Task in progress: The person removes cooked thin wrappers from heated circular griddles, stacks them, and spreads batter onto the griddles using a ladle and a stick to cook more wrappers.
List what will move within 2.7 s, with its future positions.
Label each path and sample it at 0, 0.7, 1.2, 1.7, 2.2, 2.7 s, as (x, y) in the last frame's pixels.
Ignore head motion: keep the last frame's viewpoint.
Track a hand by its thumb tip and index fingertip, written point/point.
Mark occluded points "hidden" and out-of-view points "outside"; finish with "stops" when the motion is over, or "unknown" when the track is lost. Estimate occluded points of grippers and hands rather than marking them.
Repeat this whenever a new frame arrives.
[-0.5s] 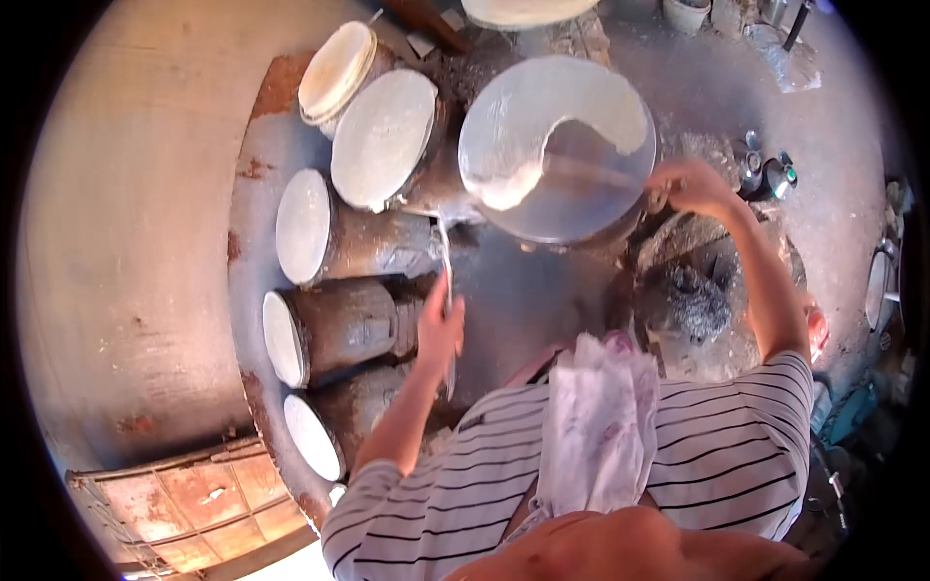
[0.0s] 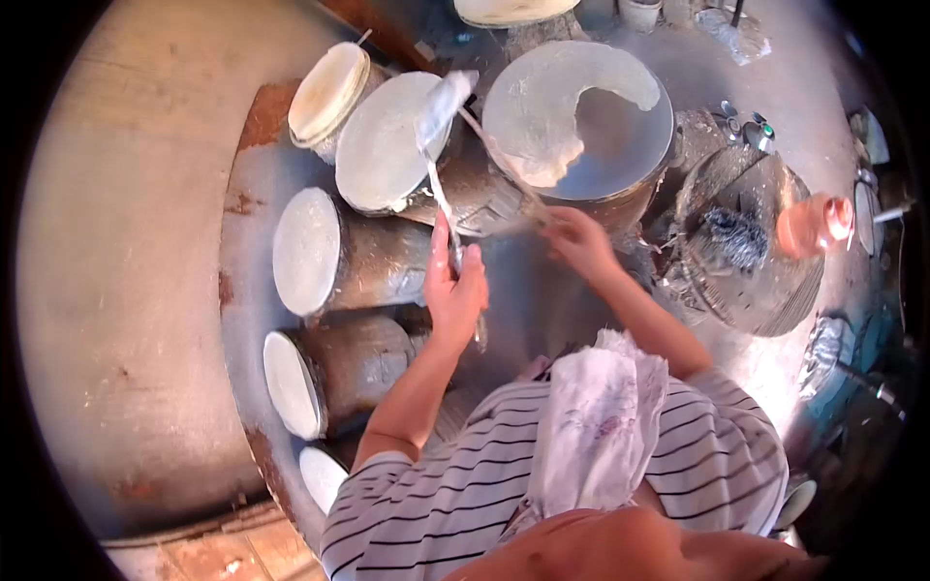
batter-coated long-handled ladle: (439, 196) (364, 246) (424, 208) (538, 148) (585, 112) (595, 114)
flat wooden spreading stick: (510, 170) (593, 196) (641, 180) (675, 143) (672, 94) (634, 132)
left hand: (472, 251)/(438, 214) (389, 293)/(367, 253) (450, 266)/(428, 221) (561, 198)/(532, 156) (609, 170)/(581, 129) (616, 146)/(585, 113)
right hand: (552, 238)/(552, 211) (575, 233)/(584, 223) (657, 230)/(650, 218) (699, 183)/(689, 179) (695, 123)/(687, 120) (669, 164)/(659, 150)

